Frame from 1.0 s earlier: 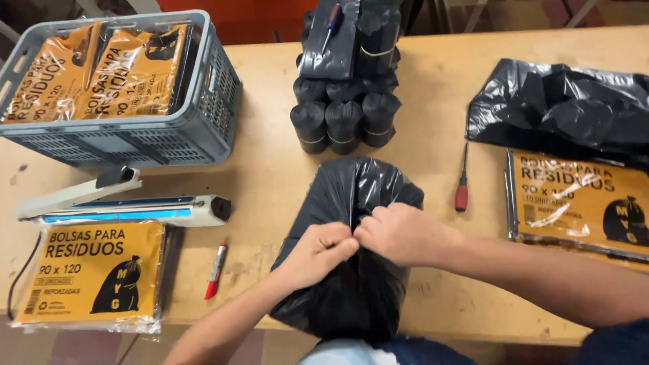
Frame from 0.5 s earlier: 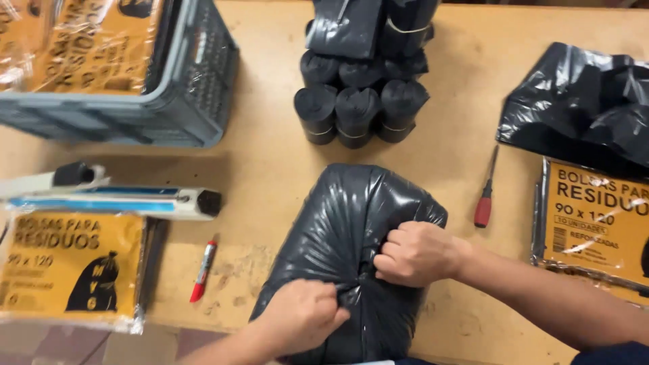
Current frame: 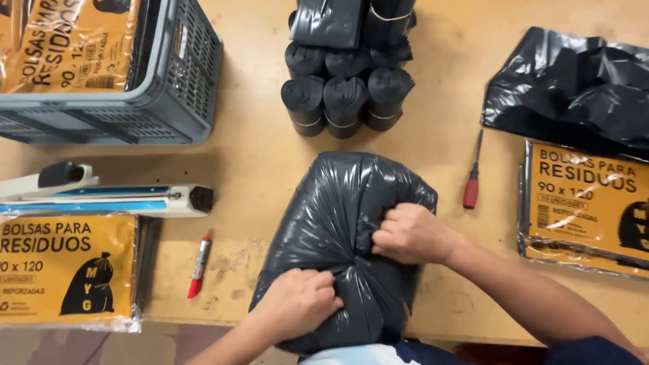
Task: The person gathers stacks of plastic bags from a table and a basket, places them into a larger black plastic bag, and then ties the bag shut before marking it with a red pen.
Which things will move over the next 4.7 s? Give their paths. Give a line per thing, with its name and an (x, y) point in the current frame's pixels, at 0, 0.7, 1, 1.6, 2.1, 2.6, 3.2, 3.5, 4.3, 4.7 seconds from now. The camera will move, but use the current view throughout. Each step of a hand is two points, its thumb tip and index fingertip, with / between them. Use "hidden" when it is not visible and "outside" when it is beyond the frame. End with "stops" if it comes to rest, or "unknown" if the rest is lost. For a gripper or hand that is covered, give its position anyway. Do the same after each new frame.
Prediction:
filled black plastic bag: (347, 253) (346, 263) (348, 257) (349, 258) (350, 253) (346, 256) (344, 253) (343, 241) (345, 241) (332, 257)
left hand: (345, 298)/(321, 301) (380, 240)/(371, 236) (361, 250)/(361, 242) (355, 255)/(372, 248) (342, 261)/(349, 247) (353, 244)/(348, 247) (349, 223)/(338, 221) (293, 194)/(293, 182) (330, 340)/(278, 286) (298, 307)/(273, 264)
right hand: (369, 246)/(394, 241) (361, 257)/(355, 253) (364, 251)/(363, 258) (359, 263)/(371, 268) (348, 266)/(354, 262) (356, 256)/(357, 254) (361, 290)/(377, 298) (422, 263)/(433, 240) (407, 300)/(417, 262) (368, 304)/(401, 277)

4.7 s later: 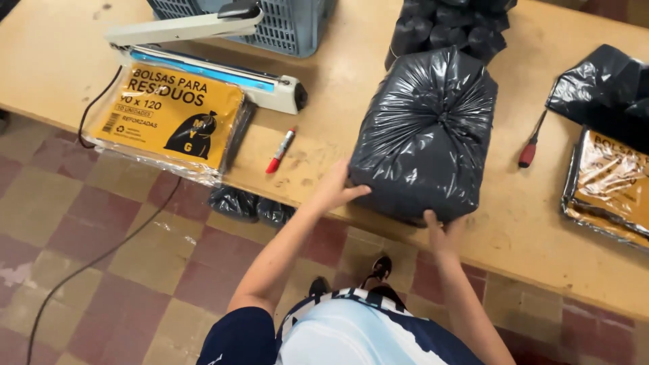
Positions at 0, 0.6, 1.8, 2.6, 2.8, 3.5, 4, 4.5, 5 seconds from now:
filled black plastic bag: (426, 137) (415, 153) stops
red marker pen: (282, 150) (298, 172) (388, 268) (385, 251) (391, 253) (416, 257) (396, 243) (349, 241) (337, 234)
red marker cap: (273, 165) (282, 188) (393, 210) (397, 186) (398, 185) (393, 189) (349, 235) (323, 252) (314, 243)
left hand: (370, 191)/(355, 152) (293, 190)/(289, 181) (398, 214)/(393, 199) (404, 193)/(401, 181) (403, 193)/(401, 181) (402, 198)/(401, 186) (357, 244)/(363, 227) (335, 259)/(339, 249) (320, 246)/(317, 235)
right hand: (425, 210)/(456, 198) (357, 267)/(359, 250) (380, 253)/(388, 236) (376, 249)/(385, 224) (383, 241)/(393, 224) (406, 246)/(416, 230) (388, 238)/(389, 228) (349, 244)/(346, 237) (328, 230)/(330, 237)

